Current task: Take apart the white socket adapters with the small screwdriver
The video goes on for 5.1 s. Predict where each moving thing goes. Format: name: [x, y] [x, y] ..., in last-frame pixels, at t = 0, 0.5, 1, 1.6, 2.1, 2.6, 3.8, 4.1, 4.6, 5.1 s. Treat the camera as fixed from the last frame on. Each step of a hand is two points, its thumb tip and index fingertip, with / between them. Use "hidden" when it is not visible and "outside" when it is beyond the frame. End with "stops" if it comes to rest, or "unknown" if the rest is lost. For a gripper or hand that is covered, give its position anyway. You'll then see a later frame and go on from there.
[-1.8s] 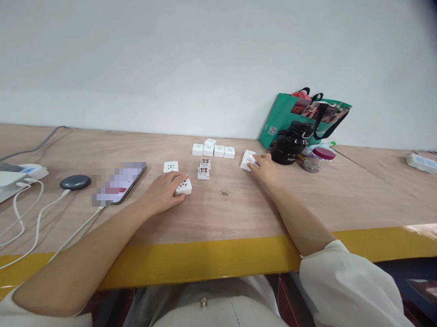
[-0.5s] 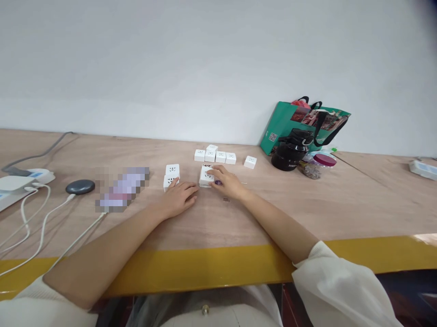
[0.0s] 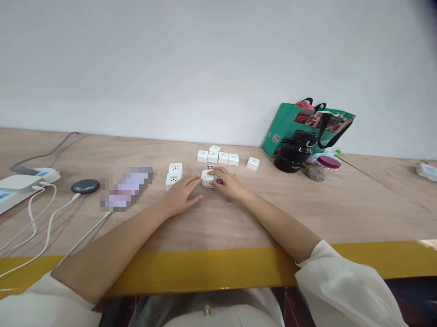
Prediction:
white socket adapter cover: [208, 178] [211, 195] [217, 195] [215, 198] [213, 201] [213, 201] [209, 200] [210, 201] [217, 207] [217, 208]
small purple-handled screwdriver: [221, 182] [232, 196] [239, 183] [239, 177] [239, 177] [240, 176] [220, 200] [222, 196] [231, 181] [228, 185]
left hand: [201, 196]/[203, 181] [215, 206]/[214, 183] [219, 207]/[219, 184] [218, 207]/[220, 190] [214, 211]/[220, 194] [215, 212]/[219, 194] [213, 210]/[215, 189] [214, 211]/[215, 190] [218, 217]/[222, 202] [217, 217]/[222, 203]
right hand: [211, 181]/[206, 174] [221, 202]/[215, 184] [236, 185]/[229, 183] [236, 176]/[234, 176] [237, 176]/[233, 175] [238, 176]/[234, 176] [213, 200]/[211, 201] [214, 197]/[213, 200] [234, 161]/[234, 174] [228, 172]/[227, 181]

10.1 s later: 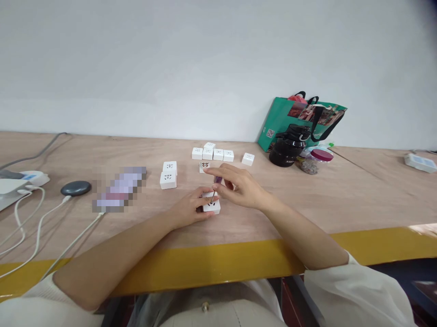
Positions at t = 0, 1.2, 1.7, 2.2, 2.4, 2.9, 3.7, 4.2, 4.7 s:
white socket adapter cover: [211, 204] [171, 194] [164, 188] stops
white socket adapter cover: [248, 159] [248, 159] [248, 159] [242, 163] [230, 177] [225, 179] [203, 201] [206, 203] [207, 203]
socket base with metal contacts: [204, 166] [204, 166] [204, 194] [206, 195] [206, 198] [206, 200] hidden hidden hidden
small purple-handled screwdriver: [216, 185] hidden hidden hidden [242, 183] [237, 184] [225, 206] [239, 184] [233, 187]
left hand: [211, 213]/[221, 200] [155, 200]/[175, 193] [203, 204]/[207, 186] [202, 203]/[209, 190] [204, 203]/[209, 193] [206, 207]/[209, 195] [207, 214]/[204, 185] [208, 211]/[213, 196] [209, 212]/[213, 196]
right hand: [217, 184]/[204, 173] [210, 173]/[210, 160] [210, 199]/[208, 181] [242, 169]/[244, 161] [231, 183]/[231, 172] [226, 183]/[225, 173] [210, 217]/[204, 194] [231, 186]/[225, 185] [231, 186]/[225, 185]

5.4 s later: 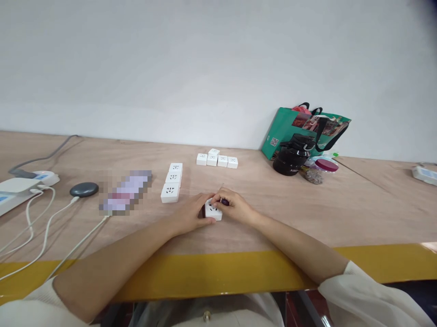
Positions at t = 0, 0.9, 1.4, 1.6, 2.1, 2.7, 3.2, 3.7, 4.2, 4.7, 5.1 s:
small purple-handled screwdriver: [226, 203] [228, 206] [225, 208] [227, 210] [240, 191] [229, 191] [228, 192] [225, 199] [221, 195] stops
left hand: [215, 221]/[218, 197] [216, 221]/[218, 197] [216, 222]/[218, 197] [215, 221]/[218, 197] [215, 221]/[218, 199] [214, 221]/[219, 206] [215, 224]/[219, 204] [213, 223]/[221, 203] [215, 222]/[222, 207] stops
right hand: [215, 204]/[212, 207] [217, 208]/[214, 212] [215, 209]/[212, 212] [215, 212]/[210, 212] [229, 187]/[223, 192] [232, 170]/[232, 183] [228, 174]/[228, 187] [226, 185]/[217, 197] [223, 186]/[208, 180] [224, 188]/[207, 178] [224, 187]/[210, 175]

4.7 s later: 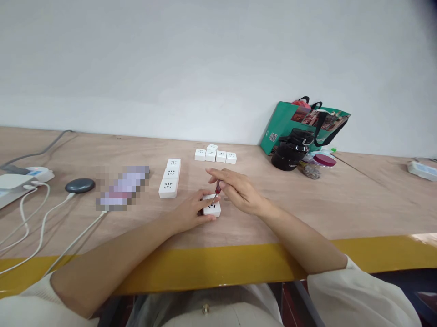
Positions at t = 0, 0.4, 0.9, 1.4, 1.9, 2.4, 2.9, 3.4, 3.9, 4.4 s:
white socket adapter cover: [212, 207] [212, 207] [212, 208] [211, 208] [212, 207] [210, 207] [198, 215] [163, 186] [168, 200] [168, 196]
small purple-handled screwdriver: [218, 190] [217, 189] [217, 189] [217, 190] [218, 188] [218, 189] [234, 178] [243, 179] [215, 208] hidden
left hand: [213, 217]/[221, 200] [213, 218]/[222, 201] [214, 218]/[222, 202] [213, 218]/[222, 201] [213, 217]/[221, 201] [213, 217]/[221, 200] [196, 223]/[206, 208] [167, 206]/[183, 200] [210, 222]/[210, 220] [183, 204]/[176, 196]
right hand: [222, 183]/[204, 173] [222, 182]/[207, 170] [218, 186]/[206, 178] [219, 184]/[207, 173] [218, 187]/[206, 173] [219, 183]/[209, 171] [234, 164]/[231, 164] [244, 167]/[240, 166] [213, 211]/[213, 210] [210, 209]/[208, 207]

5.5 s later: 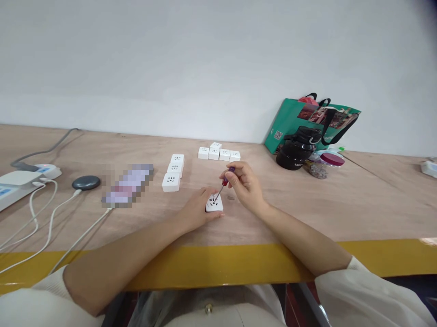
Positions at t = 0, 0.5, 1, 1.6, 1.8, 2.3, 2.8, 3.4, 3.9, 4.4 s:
small purple-handled screwdriver: [225, 183] [222, 183] [220, 181] [221, 182] [222, 183] [222, 183] [222, 182] [220, 182] [223, 181] [239, 184]
left hand: [221, 214]/[218, 192] [219, 216]/[223, 197] [220, 216]/[223, 197] [220, 217]/[223, 197] [221, 217]/[224, 198] [220, 216]/[224, 195] [220, 216]/[223, 196] [220, 216]/[224, 196] [219, 214]/[225, 196] [218, 202]/[215, 185]
right hand: [228, 174]/[228, 168] [221, 182]/[215, 173] [222, 181]/[214, 170] [223, 181]/[217, 169] [220, 185]/[216, 175] [224, 181]/[221, 167] [222, 183]/[217, 169] [223, 183]/[217, 169] [226, 180]/[220, 162] [229, 184]/[218, 179]

